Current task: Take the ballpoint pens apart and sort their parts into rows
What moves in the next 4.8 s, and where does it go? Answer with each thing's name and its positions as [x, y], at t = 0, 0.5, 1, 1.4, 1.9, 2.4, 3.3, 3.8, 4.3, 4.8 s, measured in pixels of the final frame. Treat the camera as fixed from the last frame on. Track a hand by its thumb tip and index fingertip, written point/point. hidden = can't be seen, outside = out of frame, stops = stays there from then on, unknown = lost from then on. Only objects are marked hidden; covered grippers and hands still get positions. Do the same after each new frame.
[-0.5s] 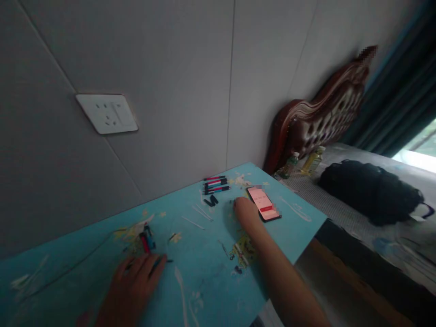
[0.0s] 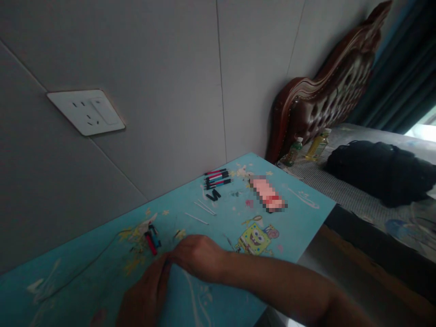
blue pen barrel: [140, 265] [113, 264] [95, 264] hidden hidden hidden hidden hidden hidden hidden
white ink refill: [197, 218] [197, 218] [190, 225] [166, 260] [169, 263] [154, 252] [176, 256] [176, 256] [176, 254] [172, 253]
left hand: [168, 273]/[169, 257] [120, 266]/[124, 253] [106, 265]/[112, 251] [155, 269]/[162, 253] [168, 271]/[170, 264] [146, 265]/[151, 262] [163, 272]/[166, 271] [162, 272]/[166, 272] [161, 270]/[166, 271] [170, 271]/[174, 259]
right hand: [172, 265]/[170, 263] [189, 239]/[186, 236] [199, 226]/[200, 229] [178, 254]/[172, 255] [173, 270]/[162, 267] [179, 260]/[182, 258] [174, 257]/[170, 260] [176, 255]/[172, 258] [174, 255]/[170, 258] [169, 264]/[164, 251]

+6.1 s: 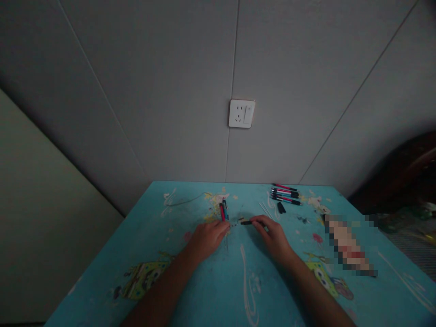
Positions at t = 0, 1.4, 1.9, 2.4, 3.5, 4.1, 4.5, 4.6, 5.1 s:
black pen grip: [247, 223] [236, 239] [237, 237] [235, 236] [236, 226] [237, 227] [238, 229] [238, 228] [240, 232]
silver pen tip: hidden hidden hidden hidden hidden [271, 213] [247, 225] [250, 225] [246, 232]
left hand: [227, 230]/[230, 226] [232, 243]/[235, 237] [231, 241]/[234, 237] [233, 241]/[236, 238] [228, 233]/[233, 225] [229, 233]/[234, 226] [230, 234]/[235, 227] stops
right hand: [255, 223]/[250, 222] [242, 236]/[242, 241] [242, 238]/[242, 235] [242, 241]/[243, 241] [301, 216]/[301, 212] [275, 215]/[271, 213] [251, 229]/[247, 225] [251, 228]/[248, 225] [248, 233]/[245, 233]

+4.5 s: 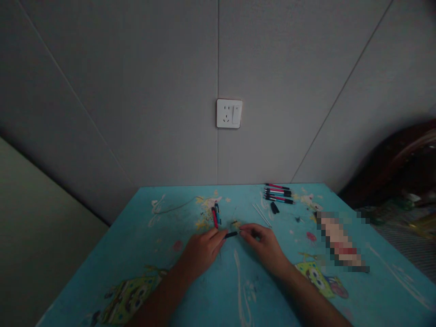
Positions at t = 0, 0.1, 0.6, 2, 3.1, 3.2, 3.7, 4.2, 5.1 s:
blue pen barrel: [223, 236] [224, 235] [225, 239] [228, 241] [228, 242] [229, 240] [243, 249] [243, 252] [232, 229]
black pen grip: [232, 234] [231, 234] [233, 238] [236, 241] [237, 242] [237, 238] [250, 233] [249, 234] [247, 226]
left hand: [223, 241]/[229, 232] [223, 241]/[228, 232] [225, 244]/[230, 234] [224, 245]/[231, 237] [226, 247]/[234, 238] [226, 247]/[235, 235] [241, 288]/[249, 266] [242, 297]/[247, 273] [219, 235]/[225, 228]
right hand: [244, 233]/[240, 230] [245, 232]/[241, 230] [241, 238]/[239, 238] [243, 232]/[248, 255] [244, 234]/[247, 253] [245, 232]/[248, 248] [255, 222]/[252, 235] [252, 223]/[249, 238] [254, 228]/[248, 224]

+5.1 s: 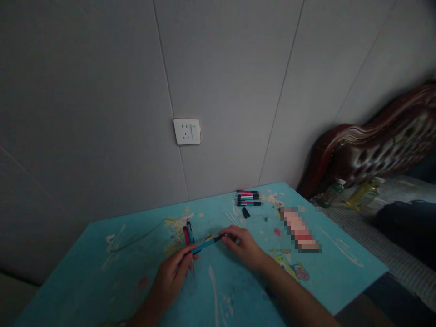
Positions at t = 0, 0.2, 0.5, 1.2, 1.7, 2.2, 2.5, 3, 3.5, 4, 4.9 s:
blue pen barrel: [204, 245] [214, 233] [249, 199] [248, 189] stops
pink pen barrel: [187, 236] [187, 236] [187, 236] [187, 236] [186, 235] [184, 250] [188, 251] [193, 253] [193, 254] [194, 255] [205, 267]
black pen grip: [218, 238] [229, 226] [261, 198] hidden hidden hidden hidden hidden hidden hidden hidden
left hand: [190, 256]/[197, 247] [184, 253]/[189, 243] [186, 254]/[191, 249] [188, 254]/[194, 252] [185, 254]/[196, 240] [185, 255]/[190, 253] [191, 253]/[193, 251] [192, 256]/[198, 243] [195, 258]/[197, 249] [196, 259]/[199, 251] [204, 272]/[210, 263]
right hand: [224, 239]/[219, 236] [235, 226]/[230, 224] [266, 198]/[263, 198] [261, 191]/[258, 188] [220, 237]/[213, 232] [234, 229]/[232, 228] [217, 240]/[215, 235] [261, 218]/[263, 212] [264, 218]/[263, 218] [262, 217]/[259, 213] [257, 217]/[258, 217]

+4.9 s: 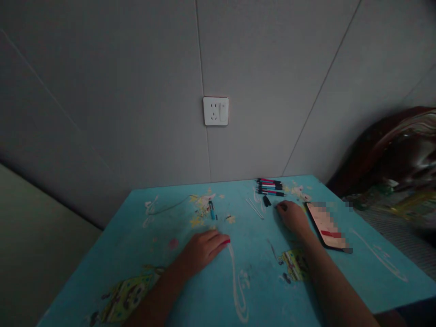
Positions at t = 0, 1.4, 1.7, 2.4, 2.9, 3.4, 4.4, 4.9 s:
pink pen barrel: [225, 242] [220, 237] [216, 229] [215, 233] [212, 227] [219, 240] [202, 224] hidden
white ink refill: [253, 208] [253, 208] [253, 208] [239, 217] [227, 224] [225, 237] [211, 219] [218, 225]
left hand: [224, 245]/[230, 239] [222, 242]/[225, 235] [218, 234]/[221, 224] [219, 234]/[220, 233] [214, 230]/[217, 224] [221, 240]/[222, 235] [206, 225]/[207, 226] [211, 230]/[214, 231]
right hand: [278, 207]/[279, 207] [228, 235]/[225, 234] [238, 225]/[233, 214] [258, 213]/[256, 213] [240, 228]/[234, 229] [231, 239]/[223, 231] [232, 219]/[227, 215] [230, 222]/[228, 223]

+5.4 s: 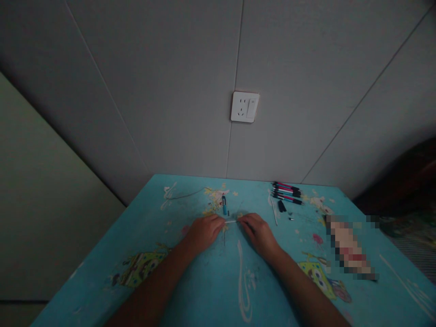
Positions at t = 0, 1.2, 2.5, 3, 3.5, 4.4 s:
right hand: [243, 224]/[237, 222] [244, 226]/[239, 224] [244, 226]/[239, 225] [250, 222]/[246, 215] [295, 218]/[295, 216] [279, 210]/[279, 207]

